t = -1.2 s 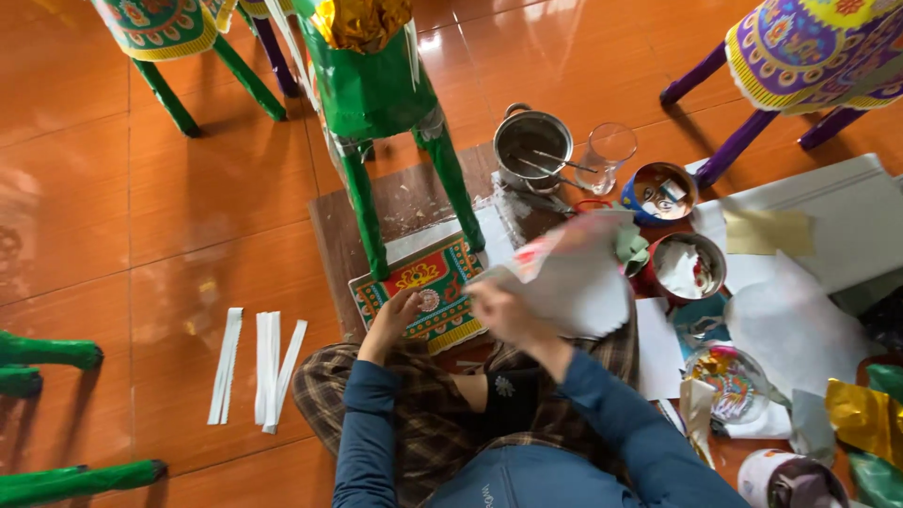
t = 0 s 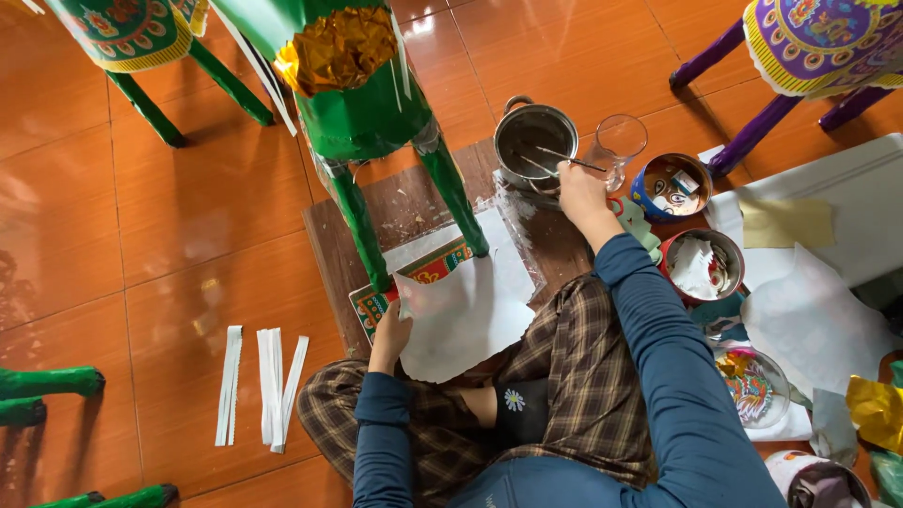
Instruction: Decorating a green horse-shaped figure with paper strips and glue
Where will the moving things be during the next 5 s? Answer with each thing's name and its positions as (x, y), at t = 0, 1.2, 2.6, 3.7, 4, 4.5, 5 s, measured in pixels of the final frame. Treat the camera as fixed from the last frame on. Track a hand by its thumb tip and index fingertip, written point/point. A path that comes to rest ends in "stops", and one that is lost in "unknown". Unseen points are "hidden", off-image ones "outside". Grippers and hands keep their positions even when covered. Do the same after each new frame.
white-backed decorative paper cutout: (463, 319) (463, 323) (445, 310) (445, 315) (443, 315) (445, 309) (435, 310)
thin glue brush: (547, 171) (523, 205) (532, 249) (460, 269) (404, 299) (359, 319) (375, 343)
left hand: (412, 319)/(400, 298) (416, 323)/(404, 304) (400, 331)/(382, 300) (392, 334)/(378, 320) (390, 331)/(384, 324) (387, 330)/(387, 329) (357, 318)/(371, 323)
right hand: (564, 185)/(564, 173) (535, 221)/(532, 212) (557, 256)/(549, 251) (511, 291)/(500, 281) (468, 312)/(451, 306) (426, 326)/(404, 325) (444, 360)/(430, 352)

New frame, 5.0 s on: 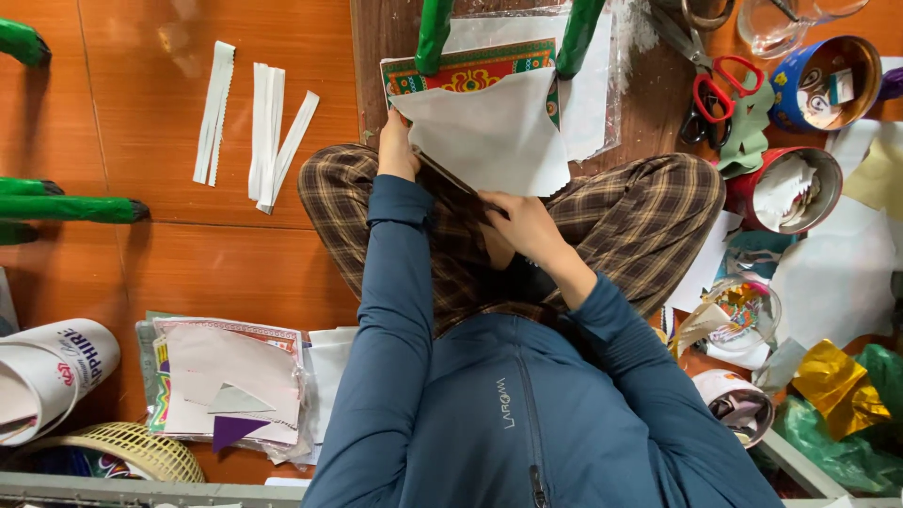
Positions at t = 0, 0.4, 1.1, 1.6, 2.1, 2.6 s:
thin glue brush: (449, 175) (513, 214) (579, 114) (607, 162) (564, 110) (606, 93)
left hand: (393, 101)/(403, 113) (420, 131)/(410, 116) (421, 136)/(422, 113) (419, 136)/(423, 114) (416, 136)/(421, 120) (426, 131)/(427, 108)
right hand: (492, 210)/(478, 192) (551, 228)/(533, 203) (604, 152)/(599, 146) (649, 176)/(639, 176) (593, 138)/(572, 116) (615, 127)/(613, 97)

